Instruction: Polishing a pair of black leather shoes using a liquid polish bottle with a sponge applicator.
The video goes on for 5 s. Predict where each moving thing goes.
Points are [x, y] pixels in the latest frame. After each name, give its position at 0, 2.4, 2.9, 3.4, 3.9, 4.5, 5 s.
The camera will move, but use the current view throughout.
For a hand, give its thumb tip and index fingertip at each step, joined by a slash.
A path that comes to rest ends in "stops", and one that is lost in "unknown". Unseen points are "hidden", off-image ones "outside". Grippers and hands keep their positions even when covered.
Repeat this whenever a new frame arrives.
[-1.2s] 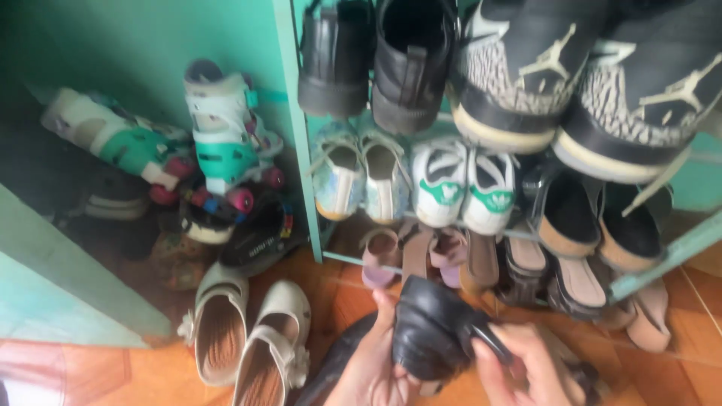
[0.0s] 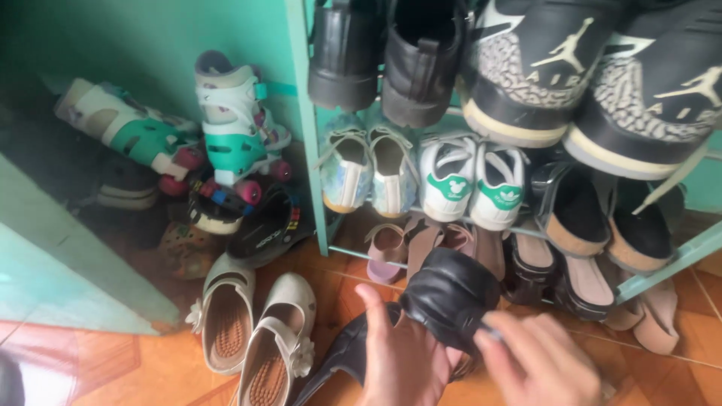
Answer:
black leather loafer: [449, 307] hidden hidden hidden [428, 367] [433, 376] [430, 364]
black sponge polish applicator: [486, 335] hidden [473, 394] [483, 368] [478, 339] [458, 329] [440, 400]
right hand: [474, 334]/[482, 319] [467, 397]/[467, 390] [470, 387]/[475, 378] [479, 381]/[487, 371] [469, 345]/[478, 341] [455, 332]/[462, 326] [443, 393]/[440, 378]

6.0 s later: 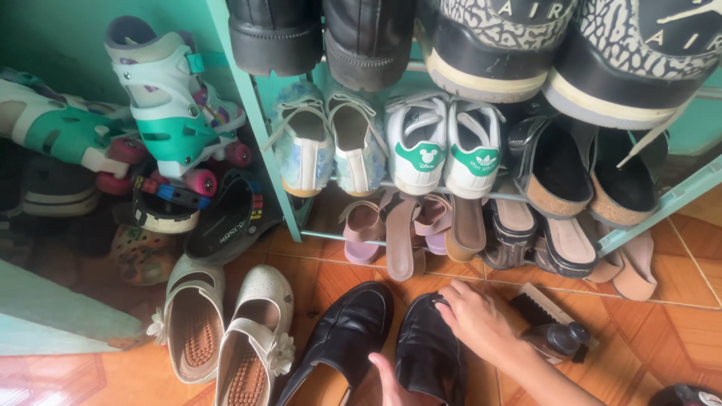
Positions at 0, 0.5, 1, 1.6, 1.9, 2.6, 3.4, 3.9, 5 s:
black leather loafer: [430, 355] [474, 384] [490, 396] [441, 372] [430, 357] [418, 370] stops
black leather loafer: [341, 344] [341, 344] [341, 344] [341, 344] [341, 344] [339, 350] [350, 356] [353, 360] [360, 365]
black sponge polish applicator: [440, 301] outside [450, 384] [452, 363] [452, 354] [451, 340] [386, 335] hidden [459, 324]
left hand: [369, 352]/[431, 327] [383, 337]/[452, 339] [390, 346]/[449, 342] [365, 342]/[444, 341] [377, 320]/[422, 350] [375, 397]/[340, 364] [388, 385]/[380, 351] outside/[377, 347] [391, 404]/[371, 366]
right hand: [439, 306]/[442, 295] [486, 403]/[485, 393] [447, 375]/[449, 364] [453, 363]/[457, 355] [447, 359]/[451, 347] [449, 338]/[455, 327] [382, 337]/[382, 320] [377, 334]/[379, 321] [458, 323]/[458, 312]

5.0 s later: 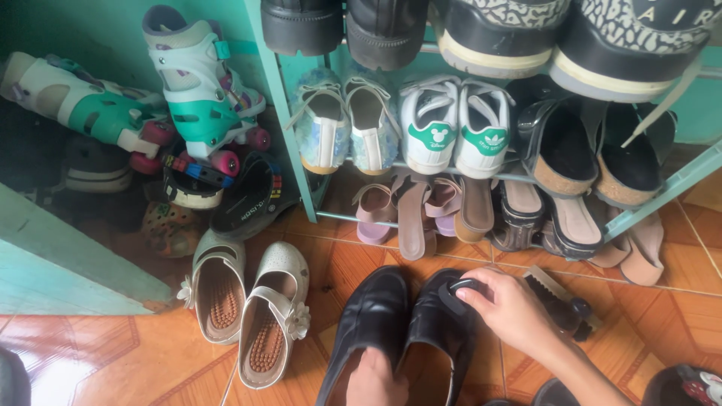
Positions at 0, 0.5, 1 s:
black leather loafer: [368, 336] [341, 354] [330, 347]
black sponge polish applicator: [463, 293] [452, 312] [462, 307]
left hand: [397, 375]/[378, 339] [386, 370]/[363, 351] [396, 377]/[364, 364]
right hand: [461, 292]/[462, 282] [452, 312]/[454, 302] [459, 307]/[462, 295]

